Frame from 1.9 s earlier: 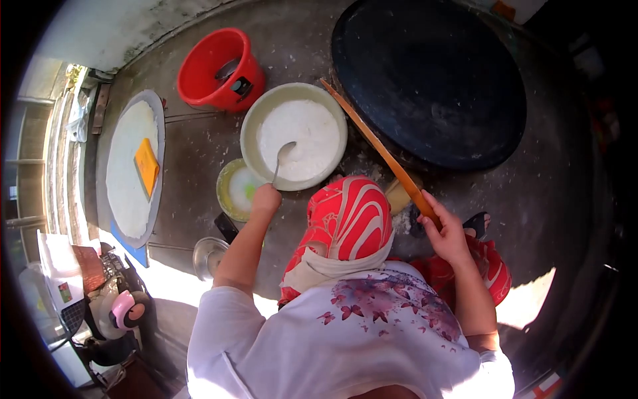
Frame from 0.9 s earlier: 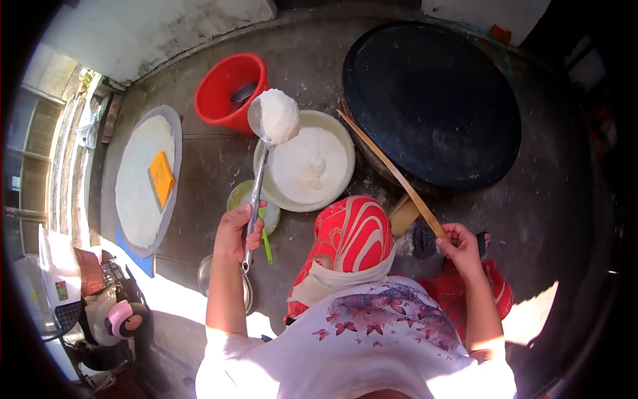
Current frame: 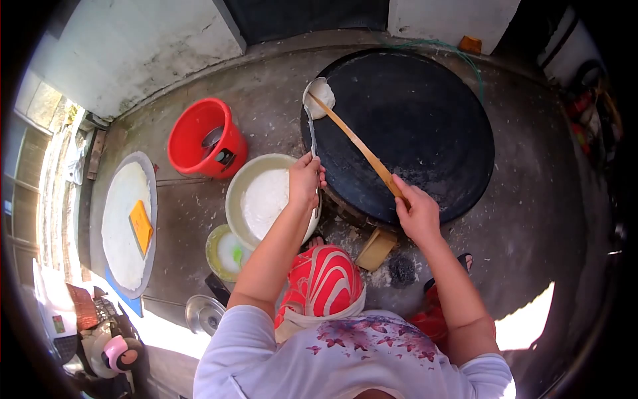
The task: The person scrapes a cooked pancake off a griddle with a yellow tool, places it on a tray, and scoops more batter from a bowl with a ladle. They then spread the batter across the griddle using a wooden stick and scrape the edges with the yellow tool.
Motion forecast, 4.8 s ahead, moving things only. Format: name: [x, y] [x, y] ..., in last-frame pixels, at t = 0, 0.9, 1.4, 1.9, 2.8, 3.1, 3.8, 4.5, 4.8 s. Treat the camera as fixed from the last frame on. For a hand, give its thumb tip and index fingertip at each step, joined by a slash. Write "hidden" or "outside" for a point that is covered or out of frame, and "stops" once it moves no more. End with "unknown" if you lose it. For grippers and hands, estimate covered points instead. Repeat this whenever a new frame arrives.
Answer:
metal ladle: [312, 136] [309, 87] [271, 152] [275, 219] stops
long wooden spreading stick: [363, 148] [378, 144] [369, 125] [384, 108] [371, 105] [381, 109] [395, 107] [418, 114] [451, 120]
left hand: [317, 157]/[321, 156] [299, 98]/[319, 92] [261, 179]/[277, 167] [271, 236]/[280, 228] stops
right hand: [403, 201]/[399, 176] [409, 176]/[398, 157] [395, 160]/[392, 141] [409, 144]/[404, 124] [392, 140]/[392, 117] [399, 145]/[400, 125] [410, 151]/[415, 128] [419, 159]/[430, 135] [442, 159]/[458, 137]

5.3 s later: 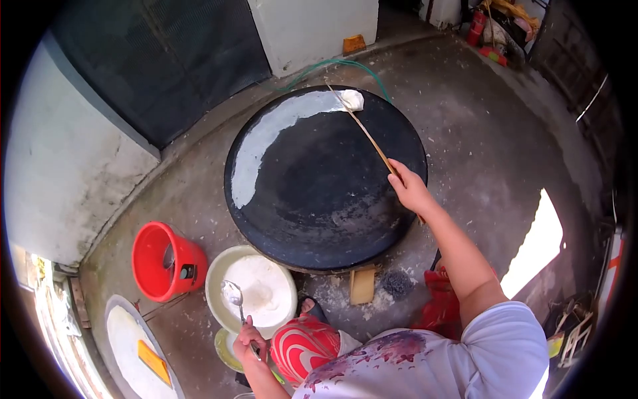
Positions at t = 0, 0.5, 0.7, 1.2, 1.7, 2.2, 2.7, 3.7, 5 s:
metal ladle: [241, 312] [233, 314] [244, 309] [242, 313] [237, 316] [237, 314] [238, 315] [232, 318] [223, 329]
long wooden spreading stick: [377, 148] [383, 128] [374, 135] [393, 139] [334, 160] [340, 158] [324, 187] [331, 207] [278, 256]
left hand: [244, 327]/[248, 316] [234, 329]/[238, 319] [244, 323]/[247, 315] [246, 325]/[250, 315] [241, 326]/[249, 317] [242, 326]/[250, 317] [240, 327]/[248, 317] [237, 330]/[244, 321] [227, 338]/[234, 331]
right hand: [394, 177]/[393, 160] [402, 142]/[395, 136] [393, 147]/[387, 143] [407, 161]/[405, 153] [355, 170]/[350, 162] [362, 178]/[357, 171] [348, 197]/[342, 189] [355, 220]/[350, 211] [288, 286]/[285, 257]

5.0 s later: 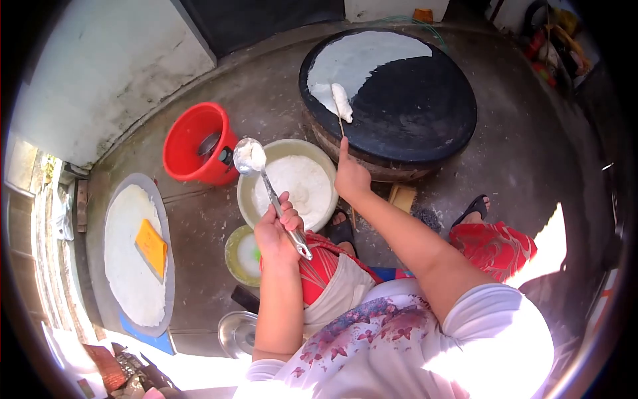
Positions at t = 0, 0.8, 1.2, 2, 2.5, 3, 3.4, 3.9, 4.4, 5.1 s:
metal ladle: [270, 191] [274, 193] [277, 192] [284, 190] [293, 184] [302, 178] [310, 170] [306, 167] [317, 152] [327, 148]
long wooden spreading stick: [344, 138] [377, 168] [396, 173] [426, 172] [418, 185] [467, 163] [468, 169] [486, 130] [477, 94] [468, 71]
left hand: [269, 204]/[284, 194] [271, 201]/[286, 192] [273, 200]/[289, 193] [282, 194]/[296, 189] [290, 191]/[304, 184] [296, 187]/[312, 179] [305, 182]/[319, 174] [302, 179]/[313, 171] [314, 167]/[326, 158] [322, 163]/[335, 155]
right hand: [344, 172]/[351, 140] [372, 198]/[384, 166] [390, 205]/[403, 173] [425, 208]/[431, 177] [431, 204]/[432, 180] [471, 190]/[469, 174] [480, 191]/[477, 173] [499, 151]/[495, 137] [486, 107]/[481, 95] [478, 85]/[473, 80]

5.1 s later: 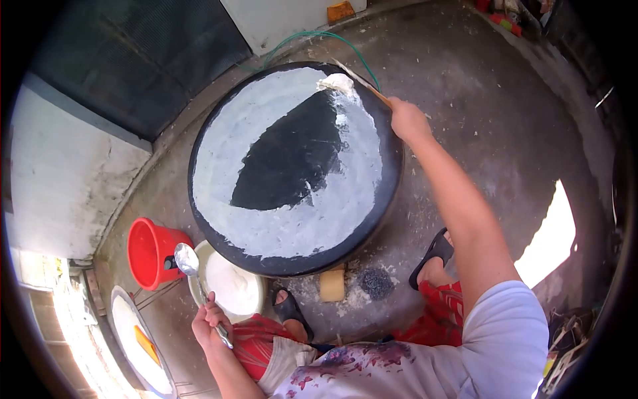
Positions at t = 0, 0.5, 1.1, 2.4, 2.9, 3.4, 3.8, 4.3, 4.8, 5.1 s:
metal ladle: [202, 289] [198, 298] [196, 307] stops
long wooden spreading stick: [377, 93] [360, 119] [317, 158] [287, 201] [274, 253] [308, 203] [336, 179] [348, 182] [362, 193] [372, 169]
left hand: [202, 304]/[209, 295] [199, 312]/[208, 302] [197, 319]/[205, 310] stops
right hand: [396, 111]/[389, 103] [372, 131]/[368, 127] [335, 171]/[330, 163] [305, 206]/[298, 198] [296, 265]/[278, 250] [336, 233]/[326, 213] [359, 214]/[353, 195] [367, 218]/[363, 196] [368, 215]/[371, 195] [388, 187]/[382, 181]

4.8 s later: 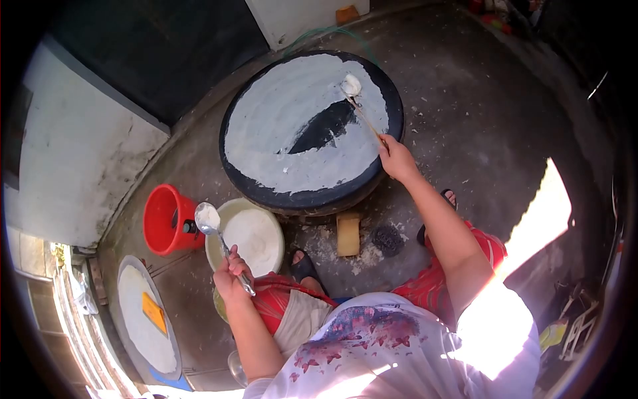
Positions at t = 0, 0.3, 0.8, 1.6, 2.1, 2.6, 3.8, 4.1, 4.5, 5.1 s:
metal ladle: [223, 244] [226, 243] [226, 245] [223, 246] [225, 248] [225, 246] [242, 237] [262, 235] [288, 221] [268, 220]
long wooden spreading stick: [375, 133] [381, 119] [372, 132] [358, 162] [358, 167] [356, 171] [393, 168] [364, 184] [348, 191] [376, 188]
left hand: [224, 256]/[233, 247] [226, 254]/[235, 246] [226, 254]/[237, 245] [225, 256]/[234, 248] [224, 256]/[234, 249] [225, 255]/[235, 247] [238, 254]/[251, 248] [261, 254]/[273, 249] [291, 234]/[299, 236] [261, 238]/[278, 230]
right hand: [381, 148]/[382, 136] [394, 132]/[389, 131] [389, 145]/[384, 138] [371, 168]/[361, 160] [374, 195]/[368, 172] [375, 195]/[369, 174] [405, 179]/[401, 171] [390, 197]/[383, 188] [371, 214]/[365, 202] [379, 198]/[381, 184]

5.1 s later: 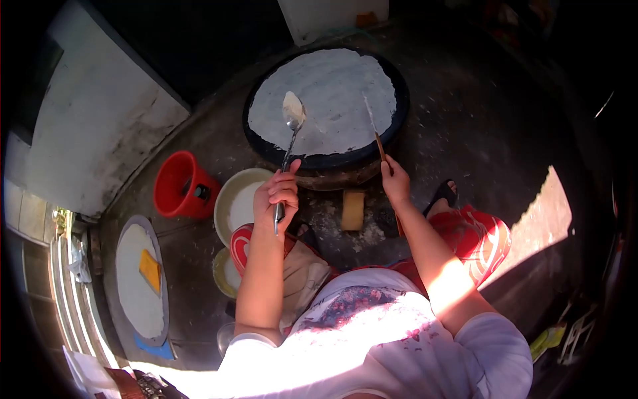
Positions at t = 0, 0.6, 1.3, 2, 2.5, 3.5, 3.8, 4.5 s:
metal ladle: [288, 152] [228, 217] [249, 218] stops
long wooden spreading stick: [382, 152] [335, 186] [387, 175] [388, 171] [362, 139] [320, 102] [315, 105] [308, 124]
left hand: [278, 171]/[296, 161] [223, 227]/[235, 224] [246, 238]/[249, 236] [252, 236]/[260, 231] [220, 156]/[222, 148] [289, 127]/[293, 123] unknown
right hand: [383, 160]/[386, 149] [345, 196]/[342, 188] [396, 196]/[394, 183] [389, 186]/[389, 169] [374, 172]/[372, 152] [333, 110]/[332, 106] [333, 113]/[331, 109] [330, 133]/[324, 131]

